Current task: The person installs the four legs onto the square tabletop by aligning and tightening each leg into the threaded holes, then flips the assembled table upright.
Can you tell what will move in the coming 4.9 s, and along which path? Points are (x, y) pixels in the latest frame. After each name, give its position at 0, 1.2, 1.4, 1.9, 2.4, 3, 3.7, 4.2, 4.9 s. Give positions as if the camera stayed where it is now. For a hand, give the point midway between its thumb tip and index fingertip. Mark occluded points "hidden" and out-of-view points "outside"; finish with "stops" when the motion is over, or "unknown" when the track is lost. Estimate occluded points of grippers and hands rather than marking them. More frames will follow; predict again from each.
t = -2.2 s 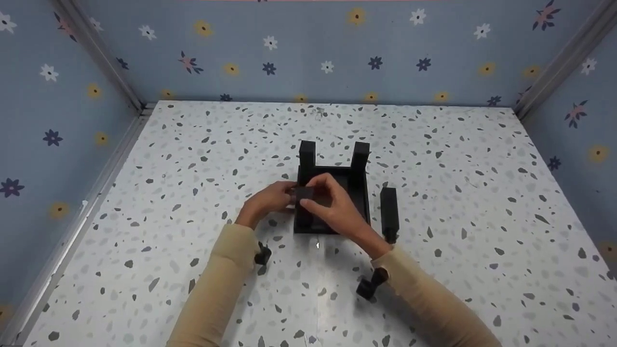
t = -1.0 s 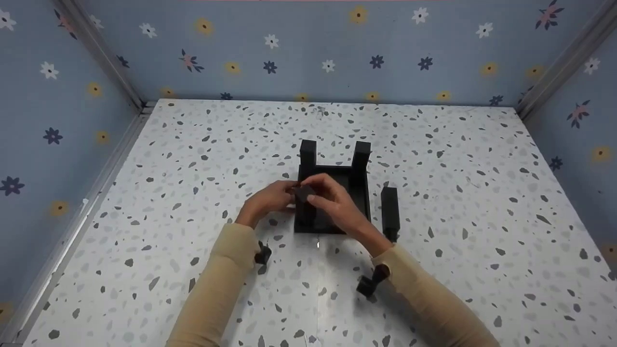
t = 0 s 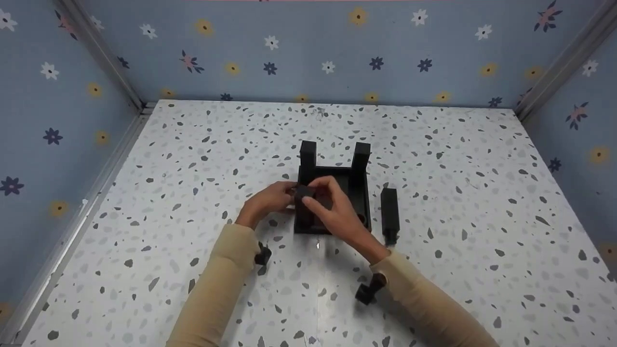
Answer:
right hand: (301, 188) (298, 190) (299, 191) (298, 190) (297, 191) (298, 191) (298, 192) (299, 191) (346, 173)

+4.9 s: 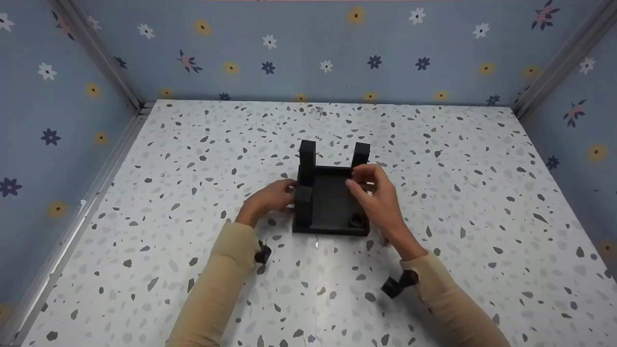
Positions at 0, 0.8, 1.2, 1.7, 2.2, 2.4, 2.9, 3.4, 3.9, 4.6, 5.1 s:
black square table leg: (388, 212) (388, 212) (389, 213) (388, 213) (389, 213) (391, 212) (389, 210) (387, 202) (378, 195) (365, 195) (362, 199)
right hand: (345, 172) (376, 178) (384, 183) (381, 185) (380, 187) (384, 186) (385, 182) (386, 175) (380, 168) (368, 172) (364, 180)

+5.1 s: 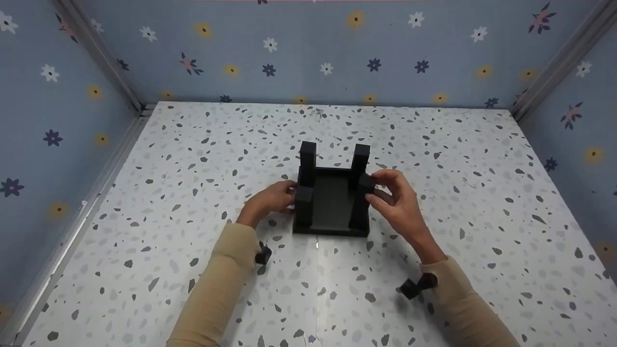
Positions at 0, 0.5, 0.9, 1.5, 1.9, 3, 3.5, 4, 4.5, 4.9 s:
right hand: (364, 181) (362, 188) (362, 193) (361, 183) (357, 185) stops

